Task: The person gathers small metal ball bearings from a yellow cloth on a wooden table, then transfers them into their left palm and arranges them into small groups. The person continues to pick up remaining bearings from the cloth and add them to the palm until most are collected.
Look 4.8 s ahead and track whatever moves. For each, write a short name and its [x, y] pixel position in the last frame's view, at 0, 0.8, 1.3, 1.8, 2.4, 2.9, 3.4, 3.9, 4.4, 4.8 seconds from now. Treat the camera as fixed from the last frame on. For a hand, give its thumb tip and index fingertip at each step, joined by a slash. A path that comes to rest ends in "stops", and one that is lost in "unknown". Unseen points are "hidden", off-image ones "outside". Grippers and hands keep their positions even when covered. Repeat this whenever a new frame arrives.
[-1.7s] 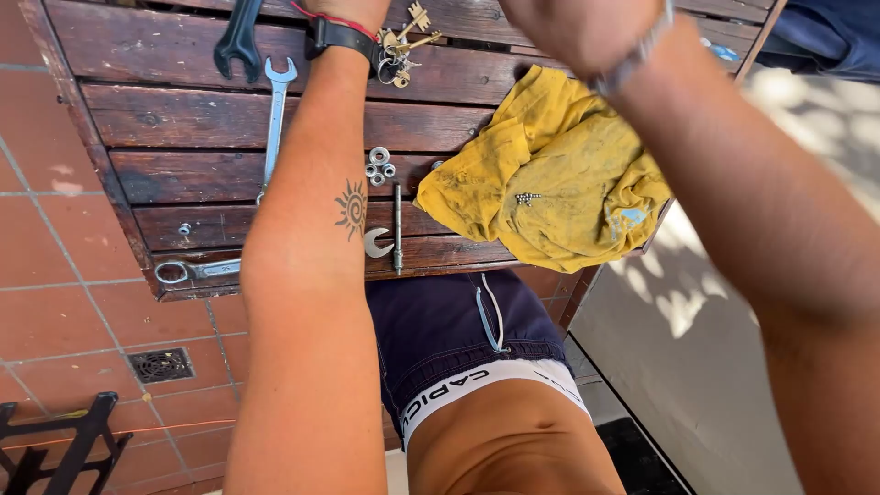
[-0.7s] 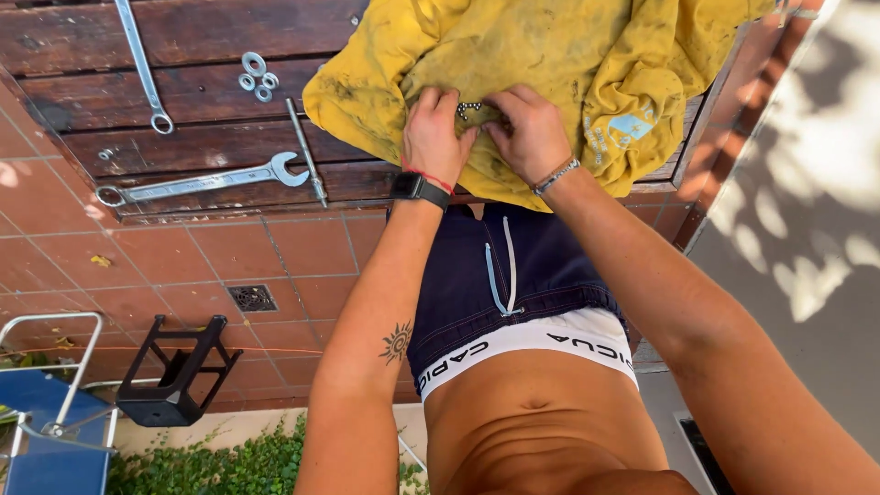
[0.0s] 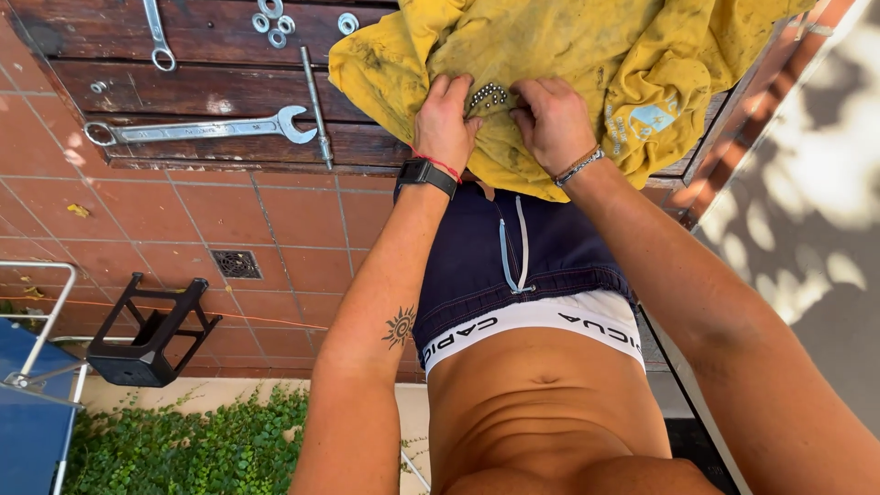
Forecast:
left hand: [478, 120]/[471, 79] [475, 116]/[483, 76] [467, 109]/[480, 81] [455, 132]/[468, 94] [466, 131]/[472, 95] [466, 131]/[472, 90] [460, 133]/[470, 89] [455, 137]/[462, 102] [454, 133]/[459, 103] [450, 132]/[456, 105]
right hand: [518, 111]/[514, 92] [493, 110]/[497, 96] [491, 113]/[490, 99] [487, 112]/[481, 102] [504, 120]/[501, 115] [502, 120]/[505, 121] [509, 127]/[513, 110] [488, 112]/[483, 107] [502, 119]/[504, 120] unknown

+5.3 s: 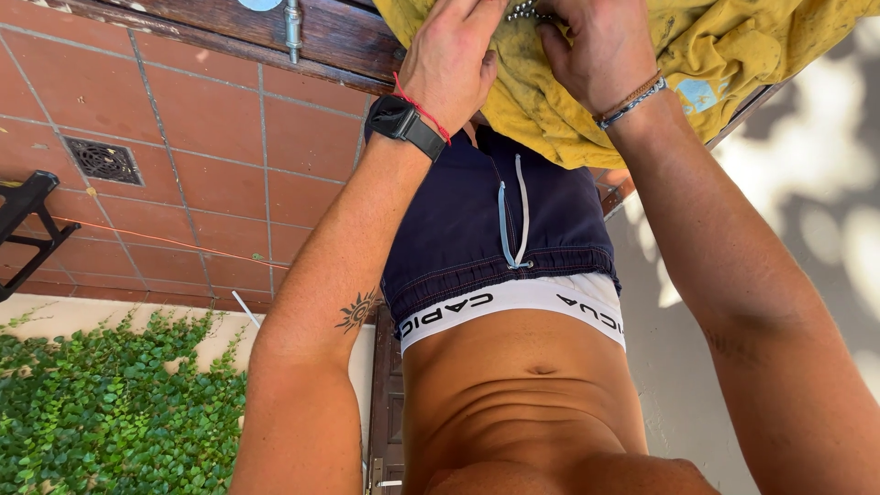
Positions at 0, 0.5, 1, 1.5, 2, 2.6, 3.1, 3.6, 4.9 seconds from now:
left hand: [479, 51]/outside [483, 44]/[507, 4] [540, 21]/[530, 30] [548, 21]/[555, 10] [542, 51]/[526, 47] [524, 48]/[510, 48] [526, 43]/[517, 41] [522, 40]/[515, 39] [537, 11]/outside
right hand: [548, 25]/[548, 14] [556, 40]/[560, 37] [608, 41]/[617, 39] [618, 51]/[626, 49] [585, 58]/[598, 47] [541, 55]/[558, 42] [537, 98]/[553, 78] [528, 82]/[577, 27] [570, 66]/[584, 52]

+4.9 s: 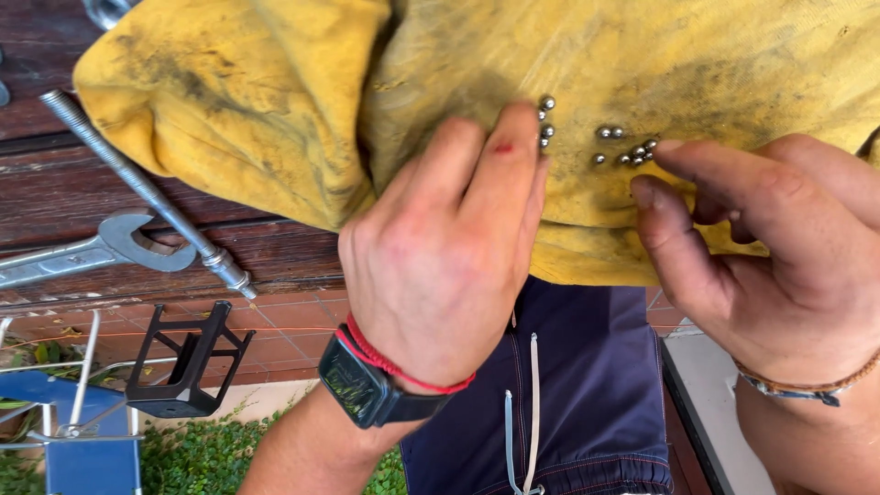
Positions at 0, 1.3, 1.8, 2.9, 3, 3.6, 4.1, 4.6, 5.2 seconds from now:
left hand: [533, 146]/[528, 111] [484, 139]/[461, 144] [479, 124]/[489, 104] [607, 151]/[601, 171] [595, 143]/[589, 176] [437, 165]/[439, 155] [438, 158]/[425, 176] unknown
right hand: [645, 177]/[668, 149] [574, 124]/[581, 87] [733, 131]/[733, 99] [648, 157]/[676, 134] [640, 155]/[666, 128] [610, 182]/[624, 147] [614, 251]/[621, 228] outside outside

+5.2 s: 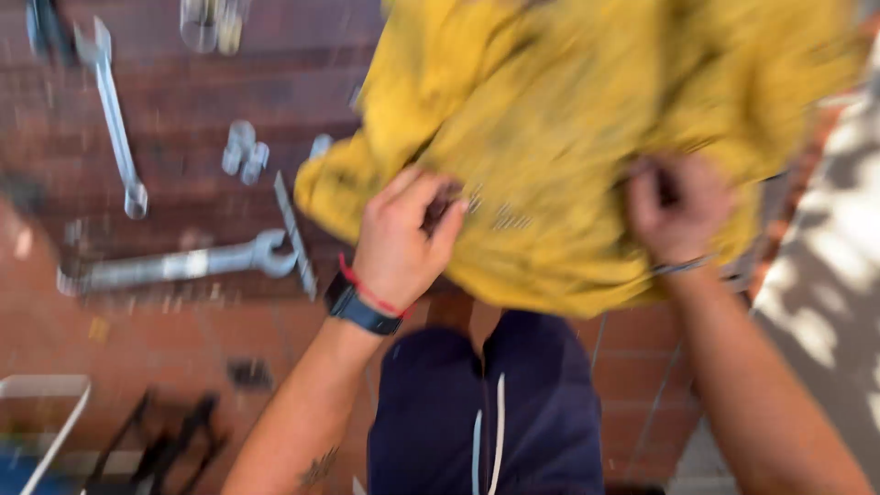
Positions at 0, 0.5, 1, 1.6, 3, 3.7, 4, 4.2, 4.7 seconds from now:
small steel ball bearing: hidden hidden hidden hidden [411, 263] [439, 257] [445, 258] [457, 266] [460, 271]
small steel ball bearing: hidden hidden hidden hidden hidden [591, 256] [468, 250] [479, 256] [481, 261]
left hand: [458, 202]/[458, 194] [437, 209]/[446, 186] [432, 212]/[438, 188] [443, 223]/[449, 195] [415, 283]/[418, 243] [403, 279]/[471, 228] [436, 267]/[508, 228] [424, 248]/[524, 227] [422, 266]/[536, 236]
right hand: [638, 167]/[640, 165] [483, 195]/[475, 192] [507, 201]/[505, 195] [514, 208]/[495, 205] [457, 222]/[454, 213] [581, 258]/[589, 252] [534, 293]/[528, 274] [607, 281]/[605, 270] [573, 337]/[571, 306]

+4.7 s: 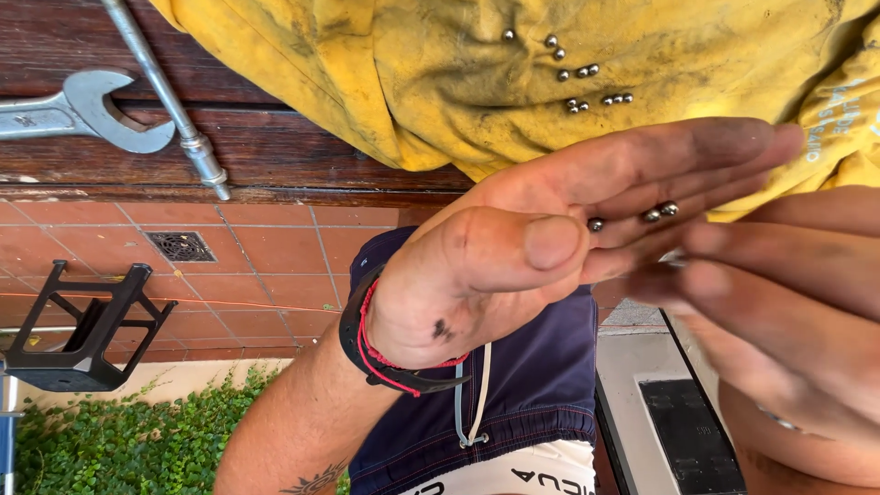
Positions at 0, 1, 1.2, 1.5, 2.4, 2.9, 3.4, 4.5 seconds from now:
small steel ball bearing: [595, 224] [593, 220] [606, 224] [629, 232] [726, 265] [676, 283] [598, 223] [545, 303]
small steel ball bearing: [652, 214] hidden hidden hidden [728, 249] [678, 268] [599, 206] [564, 300]
small steel ball bearing: [668, 209] hidden hidden hidden hidden hidden hidden [777, 287]
left hand: [572, 249]/[756, 140] [577, 267]/[707, 112] [603, 227]/[750, 119] [613, 217]/[786, 80] [775, 324]/outside [691, 335]/[787, 173] [436, 276]/[706, 75] [343, 487]/[729, 142]
right hand: [675, 299]/[707, 263] [645, 227]/[609, 194] [636, 175]/[616, 162] [612, 166]/[630, 148] outside unknown

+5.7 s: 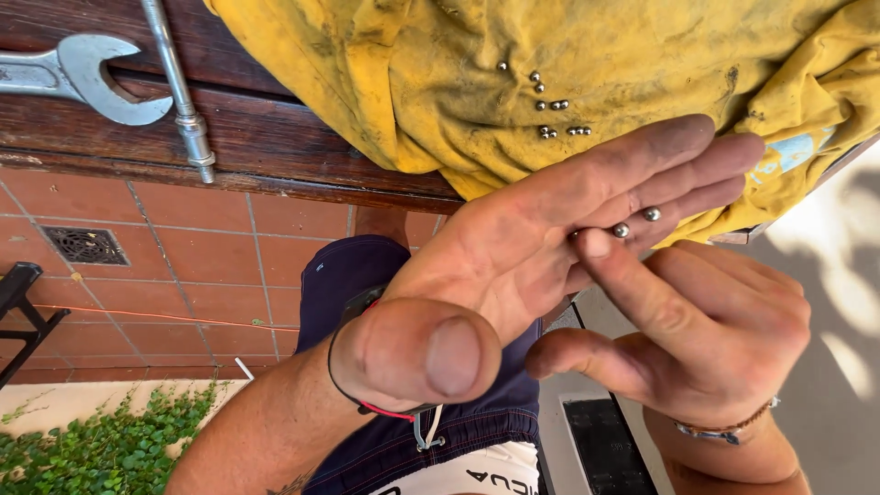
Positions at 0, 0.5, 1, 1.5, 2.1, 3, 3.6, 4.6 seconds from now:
small steel ball bearing: [576, 237] [571, 219] [574, 185] [622, 222] [641, 204] [497, 186] [512, 170] [606, 212]
small steel ball bearing: [622, 231] [629, 199] [594, 184] [619, 190] [653, 200] [509, 206] [517, 188] [604, 229]
small steel ball bearing: [652, 214] [647, 193] hidden hidden hidden [519, 201] [525, 184] [612, 226]
right hand: [535, 359]/[597, 245] [549, 334]/[654, 219] [725, 304]/[769, 266] [629, 223]/[640, 211] [743, 240]/[800, 285] [579, 153]/[565, 146] [603, 159]/[619, 148] [655, 283]/[682, 274]

